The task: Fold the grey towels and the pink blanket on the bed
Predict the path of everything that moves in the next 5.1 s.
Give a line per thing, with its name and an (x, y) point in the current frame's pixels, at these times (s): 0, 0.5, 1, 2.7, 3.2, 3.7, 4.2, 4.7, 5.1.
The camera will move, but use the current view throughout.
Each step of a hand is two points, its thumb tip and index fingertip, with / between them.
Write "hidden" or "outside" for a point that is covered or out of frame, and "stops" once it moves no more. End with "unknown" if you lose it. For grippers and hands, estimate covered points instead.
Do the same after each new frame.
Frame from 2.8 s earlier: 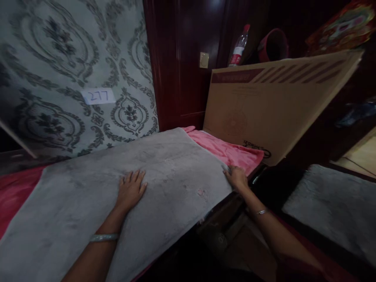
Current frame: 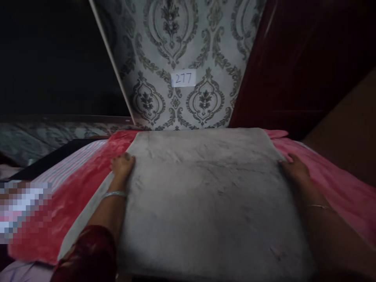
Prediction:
grey towel: (200, 184) (198, 179) (196, 179) (194, 178) (203, 170) (196, 173) (193, 210) (192, 240) outside

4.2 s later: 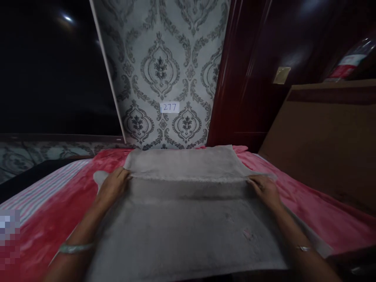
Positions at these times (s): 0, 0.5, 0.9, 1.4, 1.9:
grey towel: (188, 192) (190, 211) (186, 207) (186, 199) (187, 191)
left hand: (130, 177)/(131, 178) (118, 206)/(121, 205) (100, 187)/(107, 183) unknown
right hand: (248, 180)/(246, 180) (255, 209)/(251, 203) (272, 190)/(266, 189) unknown

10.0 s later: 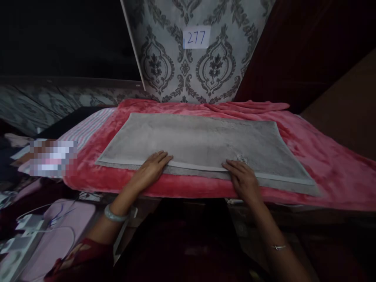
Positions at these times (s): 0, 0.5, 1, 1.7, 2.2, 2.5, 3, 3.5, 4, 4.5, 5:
grey towel: (201, 143) (201, 144) (202, 144) (204, 144) (203, 146) (191, 143) (188, 139) (190, 137) (189, 138) (186, 139) (205, 145)
left hand: (161, 165)/(171, 157) (158, 165)/(169, 162) (151, 164)/(163, 157) (149, 168)/(158, 161) (137, 168)/(148, 161) (146, 165)/(155, 157) (172, 162)/(184, 155) (172, 162)/(183, 157) (173, 162)/(185, 157) (173, 164)/(186, 157) (169, 169)/(181, 161)
right hand: (231, 171)/(221, 165) (234, 172)/(223, 168) (235, 170)/(225, 164) (236, 178)/(227, 168) (236, 176)/(227, 169) (244, 174)/(238, 163) (280, 175)/(268, 164) (281, 179)/(274, 166) (296, 182)/(286, 169) (285, 173)/(284, 158) (258, 175)/(254, 164)

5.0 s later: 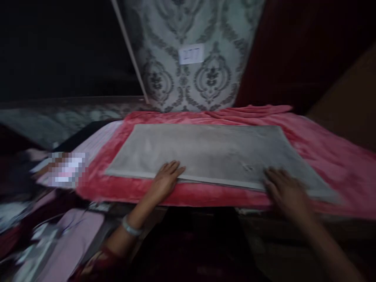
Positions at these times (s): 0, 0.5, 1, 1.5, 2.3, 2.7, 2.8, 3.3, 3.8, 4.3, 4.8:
grey towel: (206, 152) (191, 151) (198, 152) (194, 153) (194, 154) (194, 154) (192, 155) (192, 154) (207, 155) (206, 153) (200, 153)
left hand: (171, 178)/(183, 169) (120, 178)/(130, 167) (111, 178)/(119, 169) (111, 159)/(114, 167) (118, 164)/(119, 165) (112, 166)/(110, 169) (111, 166)/(108, 172) (110, 170)/(105, 174) (112, 168)/(107, 173) (171, 182)/(173, 175) (169, 177)/(175, 177)
right hand: (262, 181)/(258, 169) (183, 181)/(177, 171) (172, 187)/(165, 175) (156, 187)/(147, 176) (153, 185)/(146, 176) (143, 193)/(135, 181) (143, 193)/(136, 181) (143, 191)/(138, 182) (182, 174)/(178, 171) (198, 182)/(191, 178) (215, 181)/(207, 178)

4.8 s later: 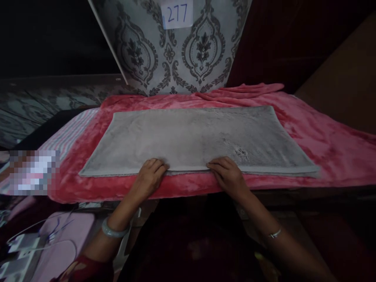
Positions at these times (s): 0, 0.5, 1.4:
grey towel: (194, 139) (181, 134) (183, 129)
left hand: (162, 169)/(169, 168) (177, 165)/(185, 161) (190, 162)/(206, 159)
right hand: (213, 168)/(203, 166) (256, 165)/(246, 156) (292, 166)/(284, 154)

